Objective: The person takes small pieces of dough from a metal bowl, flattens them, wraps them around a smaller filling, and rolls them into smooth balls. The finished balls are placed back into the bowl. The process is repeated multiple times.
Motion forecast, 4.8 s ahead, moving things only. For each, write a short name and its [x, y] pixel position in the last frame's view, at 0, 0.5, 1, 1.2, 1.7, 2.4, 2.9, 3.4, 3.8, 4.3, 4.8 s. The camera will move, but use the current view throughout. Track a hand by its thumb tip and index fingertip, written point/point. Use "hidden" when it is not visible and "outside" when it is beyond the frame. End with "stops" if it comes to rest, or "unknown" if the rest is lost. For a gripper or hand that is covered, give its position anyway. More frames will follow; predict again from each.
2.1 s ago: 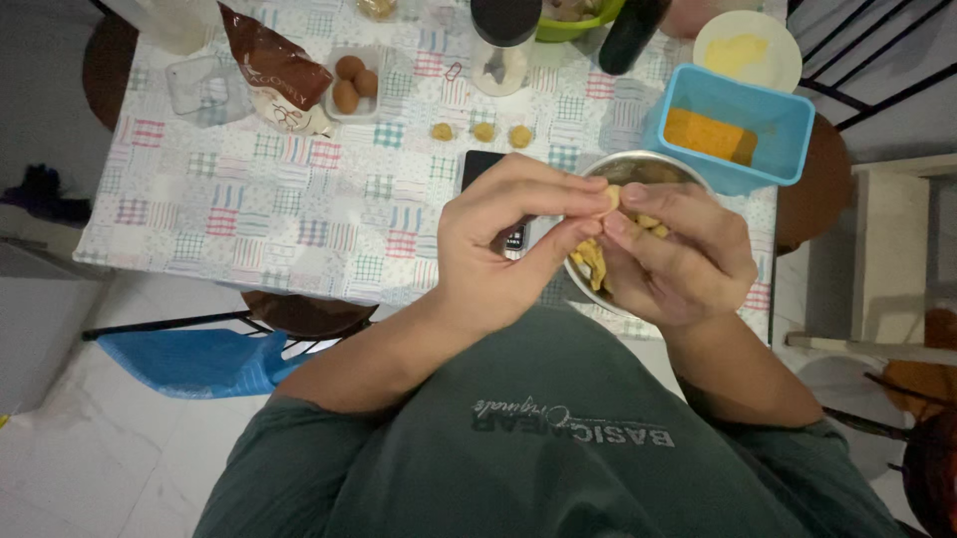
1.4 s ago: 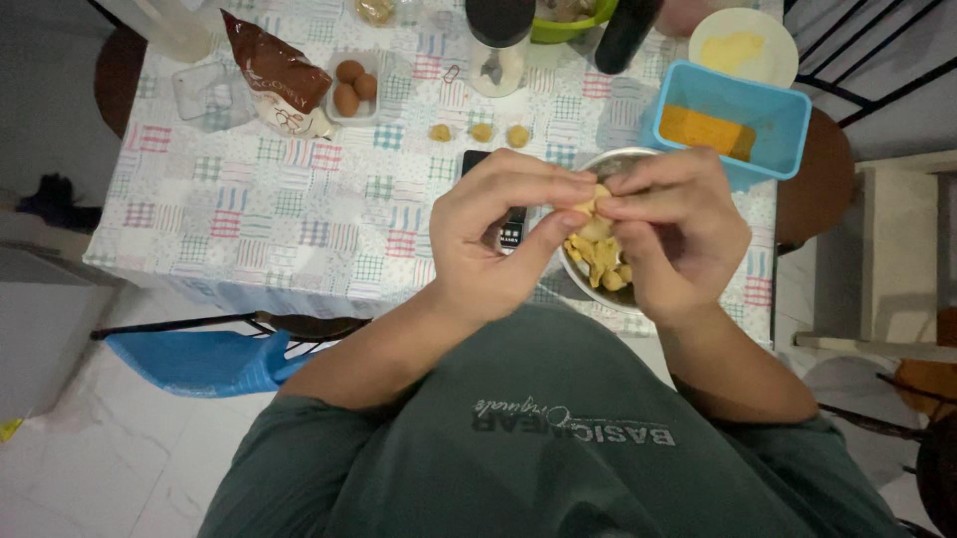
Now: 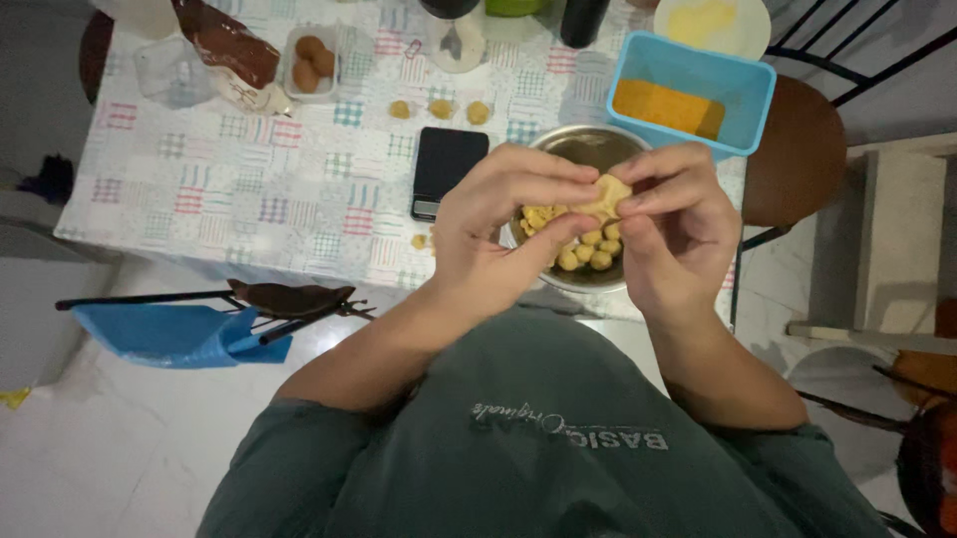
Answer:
yellow dough ball: [606, 197] [621, 215] [624, 230] [606, 245] [556, 208] [449, 151] [458, 126] [474, 120] [477, 122] [477, 121] [466, 163]
left hand: [588, 224]/[585, 192] [613, 239]/[607, 198] [603, 245]/[601, 230] [590, 239]/[592, 215] [551, 224]/[544, 181] [438, 153]/[436, 122] [439, 158]/[430, 99] [458, 142]/[458, 92] [465, 124]/[473, 95] [460, 131]/[465, 105] [462, 195]/[462, 120]
right hand: [624, 220]/[635, 206] [624, 233]/[652, 212] [609, 239]/[633, 220] [580, 265]/[611, 224] [582, 195]/[572, 183] [452, 158]/[453, 128] [481, 133]/[498, 116] [494, 138]/[511, 121] [479, 125]/[508, 97] [463, 145]/[484, 97] [473, 194]/[501, 139]

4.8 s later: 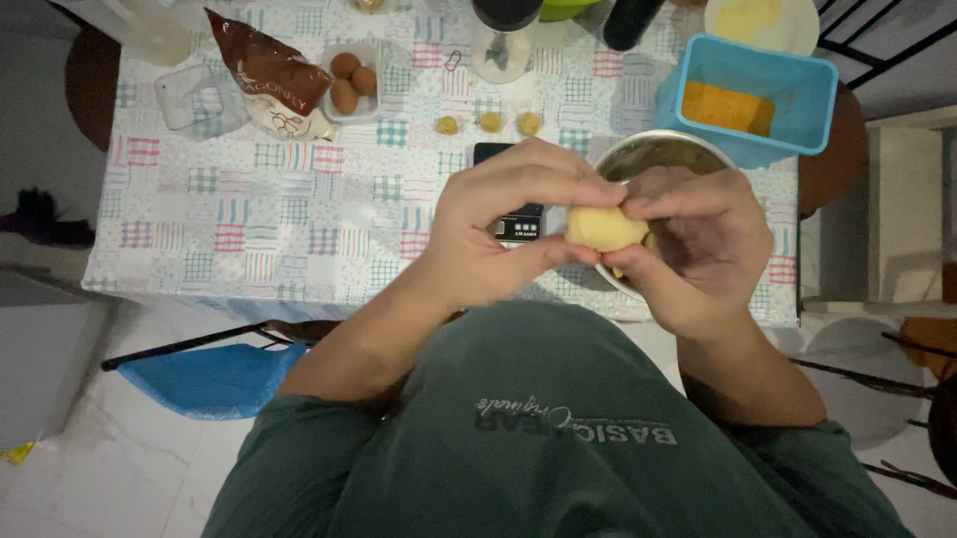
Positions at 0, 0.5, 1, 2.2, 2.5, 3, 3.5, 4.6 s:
yellow dough ball: [604, 227] [613, 233] [622, 191] hidden hidden [558, 236] hidden hidden
left hand: [598, 258]/[611, 189] [609, 257]/[604, 201] [600, 218]/[591, 181] [477, 176]/[533, 105] [524, 187]/[535, 116] [483, 138]/[584, 69] [447, 168]/[544, 106] [417, 148]/[524, 68]
right hand: [608, 256]/[642, 203] [618, 262]/[649, 217] [634, 214]/[648, 171] [507, 255]/[430, 194] [505, 248]/[436, 179] [572, 242]/[488, 113] [530, 262]/[475, 145] [482, 287]/[408, 158]

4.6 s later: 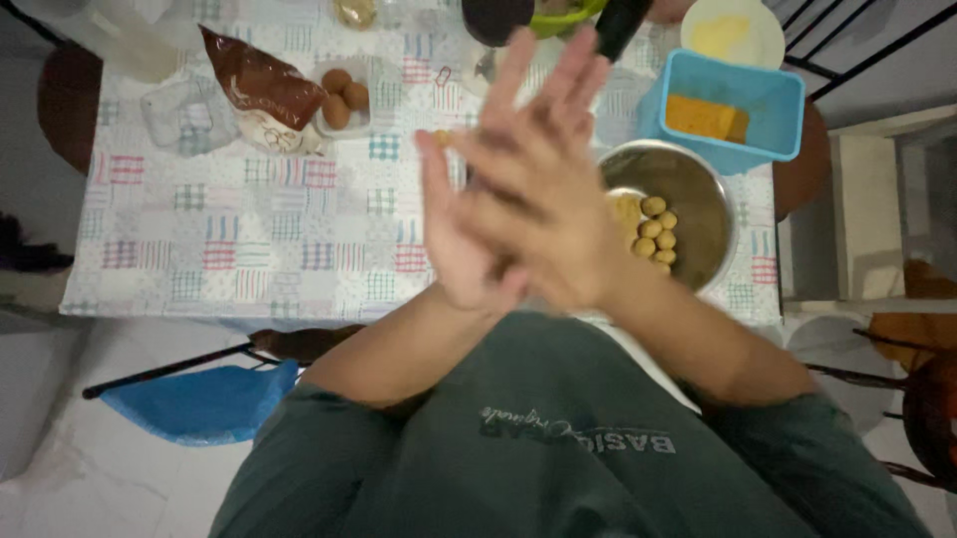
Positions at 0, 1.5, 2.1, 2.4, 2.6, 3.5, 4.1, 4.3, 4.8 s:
yellow dough ball: hidden [562, 201] [571, 227] [591, 211] [564, 222] [576, 231] [596, 214] [600, 218] [611, 227]
left hand: [420, 148]/[524, 69] [499, 190]/[519, 49] [466, 180]/[542, 66] [520, 205]/[568, 75] [480, 152]/[532, 27] [506, 163]/[551, 35] [519, 203]/[580, 68] [533, 203]/[559, 81] [536, 216]/[593, 104]
right hand: [497, 282]/[416, 157] [642, 219]/[586, 76] [615, 226]/[601, 68] [693, 216]/[663, 53] [644, 267]/[610, 110] [648, 311]/[603, 162] [674, 258]/[608, 49] [653, 315]/[589, 168] [651, 279]/[588, 97]

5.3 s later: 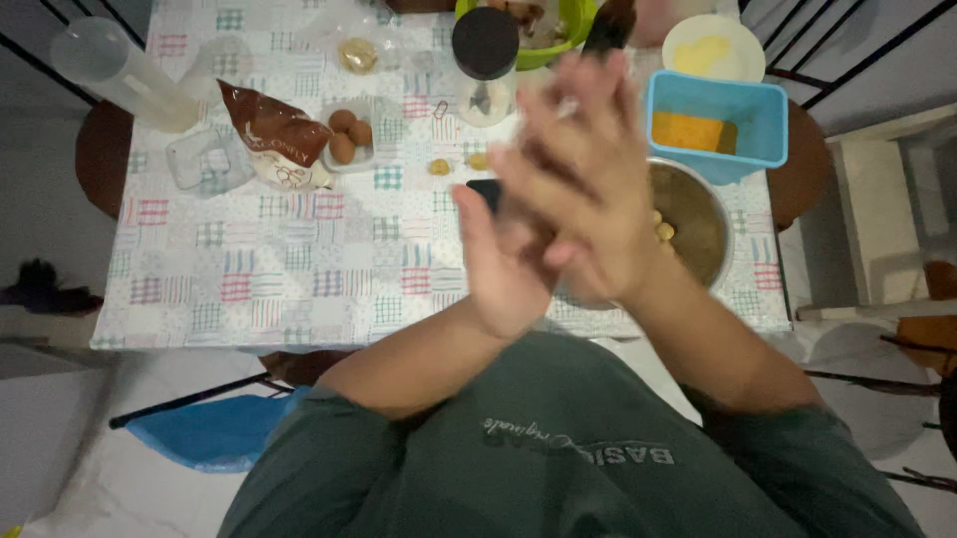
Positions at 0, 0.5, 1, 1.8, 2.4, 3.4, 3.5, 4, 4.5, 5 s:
yellow dough ball: [587, 225] [596, 218] [604, 211] [596, 223] hidden [562, 204] [573, 208] [610, 204] hidden hidden
left hand: [469, 181]/[565, 108] [496, 173]/[570, 49] [554, 258]/[574, 97] [545, 229]/[573, 90] [457, 175]/[551, 87] [490, 187]/[494, 58] [520, 189]/[527, 68] [549, 226]/[582, 121] [511, 163]/[586, 98] [488, 144]/[573, 116]
right hand: [545, 274]/[476, 170] [556, 274]/[489, 135] [704, 190]/[649, 41] [666, 244]/[634, 100] [551, 277]/[504, 175] [698, 290]/[639, 127] [698, 231]/[634, 92] [677, 201]/[614, 32] [506, 195]/[493, 118] [519, 248]/[511, 174]

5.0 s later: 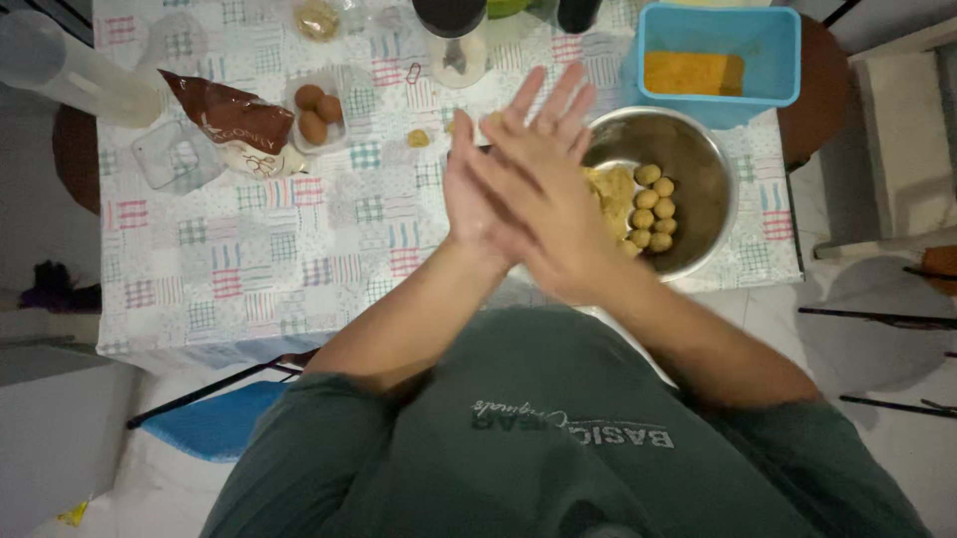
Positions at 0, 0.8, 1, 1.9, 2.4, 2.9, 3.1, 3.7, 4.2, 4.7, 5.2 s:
yellow dough ball: hidden [596, 179] [601, 180] [627, 181] [612, 211] [646, 214] [643, 215] [653, 213] [652, 212] [640, 216] [624, 218]
large crumbly lump of yellow dough: [610, 199] [610, 199] [610, 199] [610, 199] [610, 199] [569, 200] [564, 201] [572, 189] [566, 180] [551, 185] [536, 189]
left hand: [451, 104]/[544, 61] [571, 159]/[591, 132] [570, 151]/[592, 127] [497, 215]/[497, 190] [541, 250]/[547, 220] [587, 262]/[609, 216] [593, 239]/[609, 214] [571, 250]/[603, 212] [578, 216]/[609, 174] [574, 215]/[597, 205] [555, 220]/[573, 222]
right hand: [493, 218]/[474, 137] [617, 191]/[625, 132] [598, 203]/[601, 167] [613, 179]/[608, 169] [619, 233]/[608, 213] [647, 231]/[640, 217] [644, 238]/[635, 217] [645, 234]/[645, 216] [645, 235]/[642, 218] [643, 232]/[646, 216] [634, 233]/[634, 221]

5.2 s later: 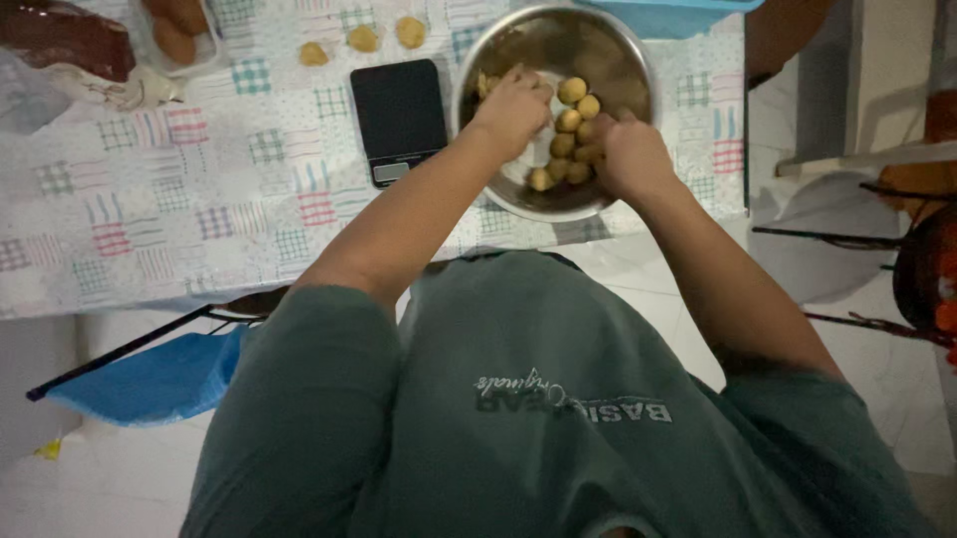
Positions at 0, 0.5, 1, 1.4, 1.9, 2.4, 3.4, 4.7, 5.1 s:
yellow dough ball: [588, 131] hidden hidden hidden [542, 99] [542, 99] [542, 99] hidden hidden
small piece of yellow dough: [410, 31] [410, 31] [410, 31] [410, 31] [410, 31] [431, 15] [348, 101] [446, 102] [488, 111]
large crumbly lump of yellow dough: [490, 93] [511, 111] stops
left hand: [515, 131]/[536, 133] [479, 122]/[502, 109] [468, 140]/[486, 128] [464, 131]/[478, 111] [357, 138]/[339, 106] [328, 157]/[323, 130] [354, 118]/[350, 87] [442, 115]/[439, 101] [489, 135]/[479, 113]
right hand: [600, 149]/[601, 134] [538, 155]/[536, 140] [552, 166]/[548, 149] [560, 158]/[560, 146] [441, 120]/[436, 103] [421, 28]/[422, 3] [351, 122]/[347, 82] [461, 119]/[457, 82] [505, 112]/[510, 95]

